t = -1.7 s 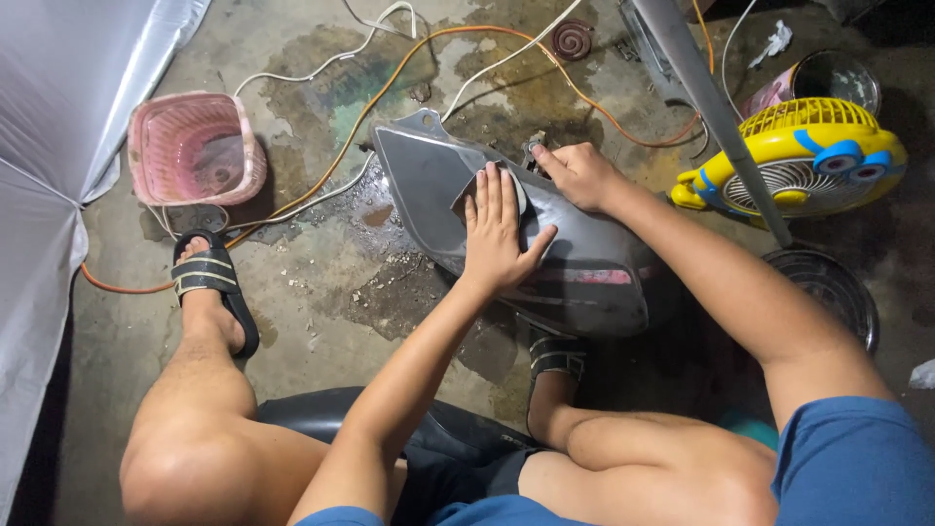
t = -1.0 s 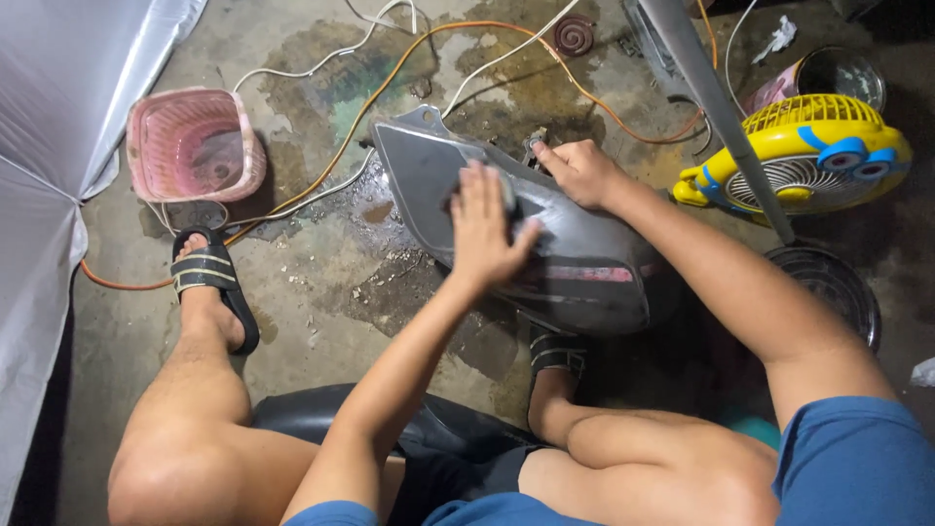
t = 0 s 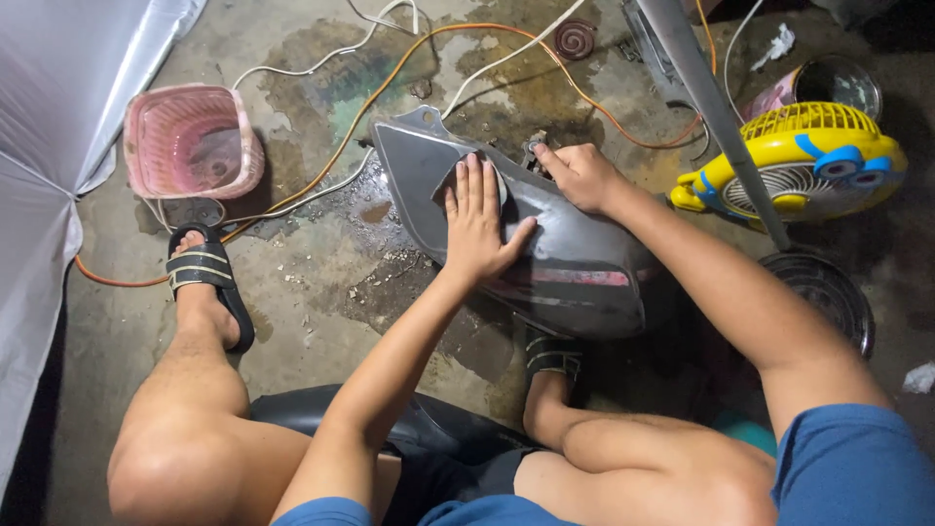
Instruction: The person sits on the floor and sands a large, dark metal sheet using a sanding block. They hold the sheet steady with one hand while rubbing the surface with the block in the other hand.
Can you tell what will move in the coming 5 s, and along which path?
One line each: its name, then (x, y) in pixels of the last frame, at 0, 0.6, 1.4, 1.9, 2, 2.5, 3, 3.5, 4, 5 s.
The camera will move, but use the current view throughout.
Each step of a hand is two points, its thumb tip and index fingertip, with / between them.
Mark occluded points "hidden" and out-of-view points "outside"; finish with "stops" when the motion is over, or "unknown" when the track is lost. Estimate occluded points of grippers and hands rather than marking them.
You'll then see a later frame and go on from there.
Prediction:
dark sandpaper piece: (470, 186) (499, 211) (496, 215) (514, 220) (474, 190) (513, 218) (499, 207) (499, 213) (503, 208) (511, 203)
left hand: (536, 225)/(488, 164) (560, 250)/(519, 181) (560, 255)/(510, 187) (572, 260)/(536, 195) (534, 225)/(489, 171) (577, 264)/(533, 193) (556, 247)/(519, 182) (561, 261)/(519, 194) (562, 264)/(533, 191) (564, 264)/(544, 191)

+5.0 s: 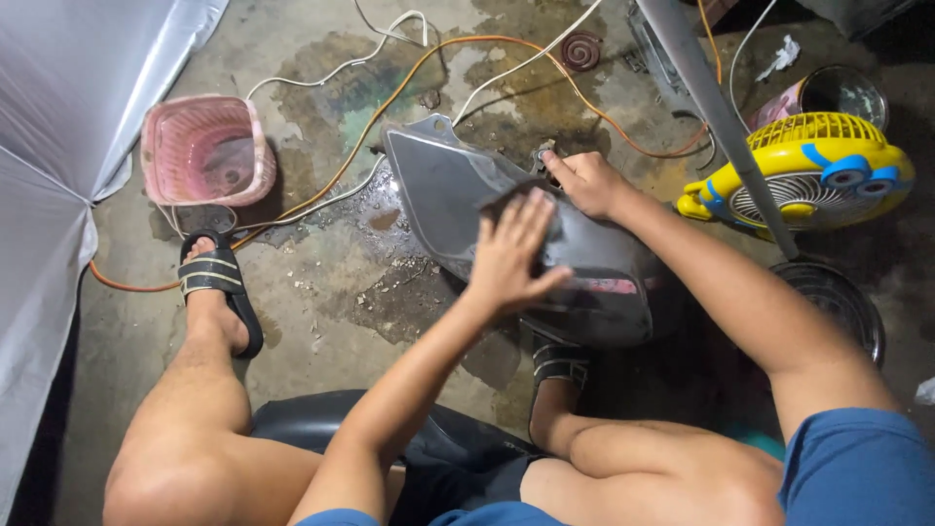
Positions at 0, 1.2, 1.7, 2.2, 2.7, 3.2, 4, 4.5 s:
dark sandpaper piece: (517, 212) (540, 235) (506, 202) (492, 198) (514, 210) (500, 204) (504, 199) (456, 193)
left hand: (570, 272)/(551, 201) (557, 238)/(556, 219) (526, 220)/(530, 177) (524, 212)/(507, 164) (543, 229)/(536, 185) (551, 236)/(524, 177) (553, 234)/(533, 172) (505, 209)/(470, 160)
right hand: (549, 157)/(566, 198) (548, 157)/(565, 197) (547, 157)/(564, 197) (544, 156)/(570, 200) (547, 158)/(569, 199) (545, 155)/(570, 198) (555, 147)/(555, 188) (554, 146)/(551, 186)

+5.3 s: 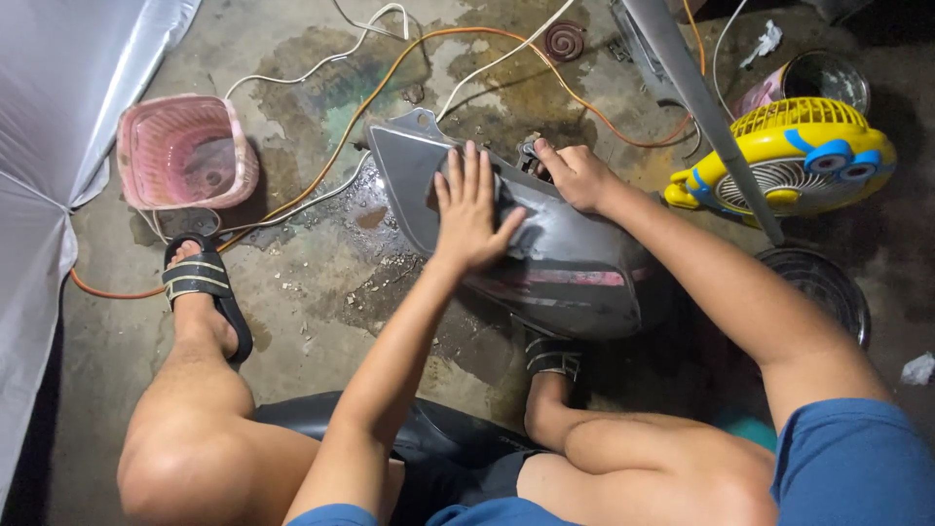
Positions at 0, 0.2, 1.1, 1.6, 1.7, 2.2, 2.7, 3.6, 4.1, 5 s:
dark sandpaper piece: (465, 186) (490, 193) (494, 205) (495, 192) (470, 193) (490, 188) (514, 212) (500, 201) (512, 214) (488, 209)
left hand: (528, 217)/(494, 157) (539, 233)/(519, 169) (556, 254)/(523, 182) (544, 234)/(520, 170) (532, 226)/(491, 163) (545, 231)/(519, 165) (577, 265)/(548, 187) (554, 250)/(527, 179) (566, 270)/(542, 194) (551, 253)/(510, 185)

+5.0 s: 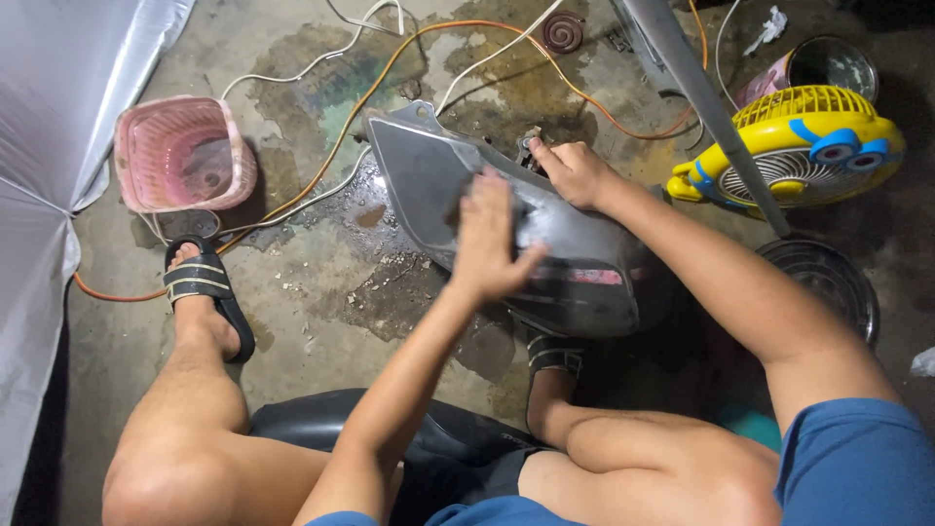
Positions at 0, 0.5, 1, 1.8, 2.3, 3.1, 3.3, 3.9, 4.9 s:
dark sandpaper piece: (484, 206) (528, 220) (460, 193) (472, 185) (526, 216) (504, 224) (486, 218) (461, 208) (470, 220)
left hand: (548, 249)/(505, 181) (591, 281)/(551, 195) (533, 228)/(474, 167) (536, 230)/(492, 162) (583, 287)/(561, 207) (553, 277)/(533, 205) (542, 260)/(502, 196) (514, 243)/(481, 188) (530, 261)/(498, 200)

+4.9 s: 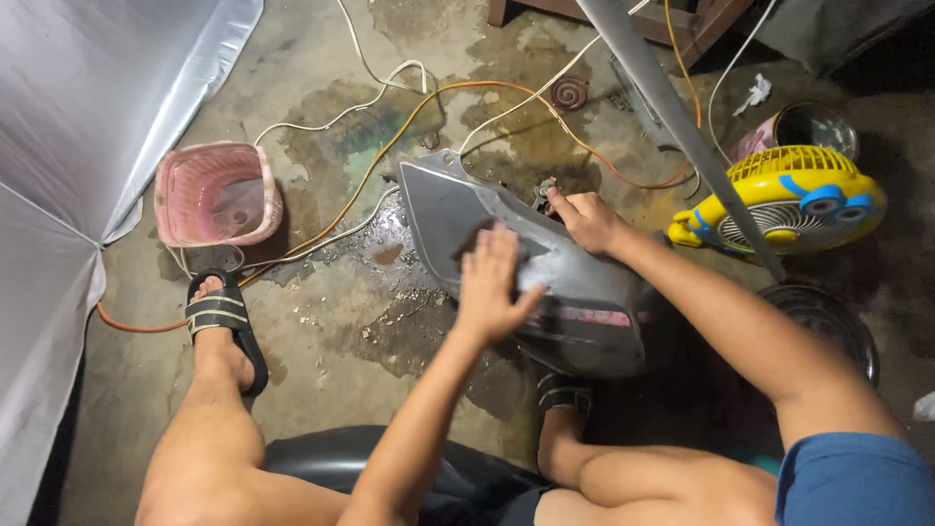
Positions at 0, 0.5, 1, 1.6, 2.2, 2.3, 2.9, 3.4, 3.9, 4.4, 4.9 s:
dark sandpaper piece: (488, 251) (479, 238) (495, 253) (505, 252) (498, 250) (494, 248) (503, 239) (459, 208) (498, 219) (502, 215) (471, 210)
left hand: (545, 292)/(515, 233) (549, 274)/(503, 217) (560, 291)/(521, 234) (521, 265)/(501, 240) (531, 265)/(500, 227) (537, 238)/(504, 226) (559, 263)/(519, 210) (513, 216)/(467, 177) (572, 254)/(522, 192) (556, 246)/(532, 192) (536, 228)/(488, 179)
right hand: (552, 187)/(549, 222) (551, 186)/(549, 220) (554, 184)/(551, 221) (538, 183)/(534, 215) (543, 182)/(539, 216) (544, 174)/(537, 213) (553, 168)/(541, 215) (554, 170)/(549, 217) (558, 170)/(549, 213) (555, 175)/(547, 209) (553, 179)/(545, 211)

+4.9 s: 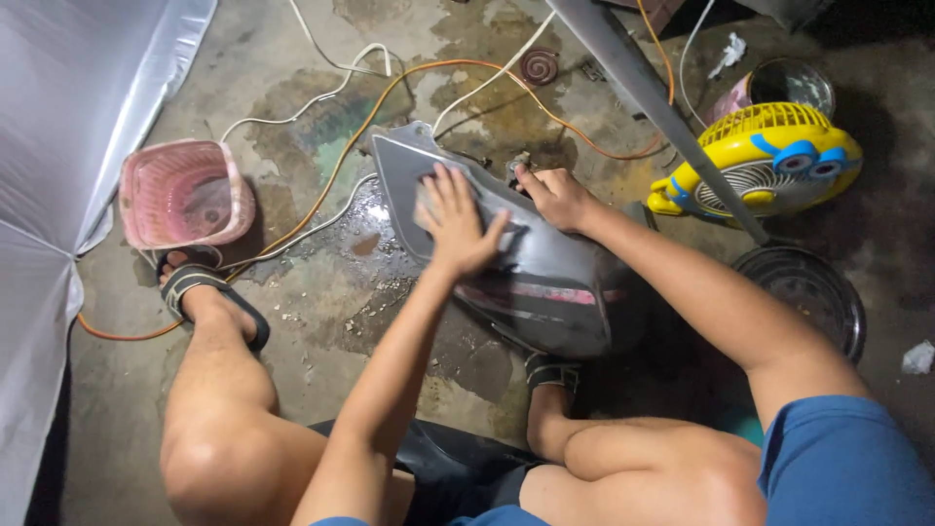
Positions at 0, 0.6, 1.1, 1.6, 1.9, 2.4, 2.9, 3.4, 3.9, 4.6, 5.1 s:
dark sandpaper piece: (443, 202) (453, 198) (453, 209) (478, 225) (489, 228) (444, 202) (487, 223) (460, 212) (446, 214) (455, 208) (479, 219)
left hand: (509, 214)/(457, 168) (512, 224)/(482, 172) (515, 231)/(477, 179) (525, 249)/(511, 201) (541, 264)/(520, 209) (493, 225)/(469, 176) (544, 270)/(522, 208) (511, 247)/(494, 195) (510, 242)/(472, 190) (519, 238)/(485, 183) (535, 254)/(511, 199)

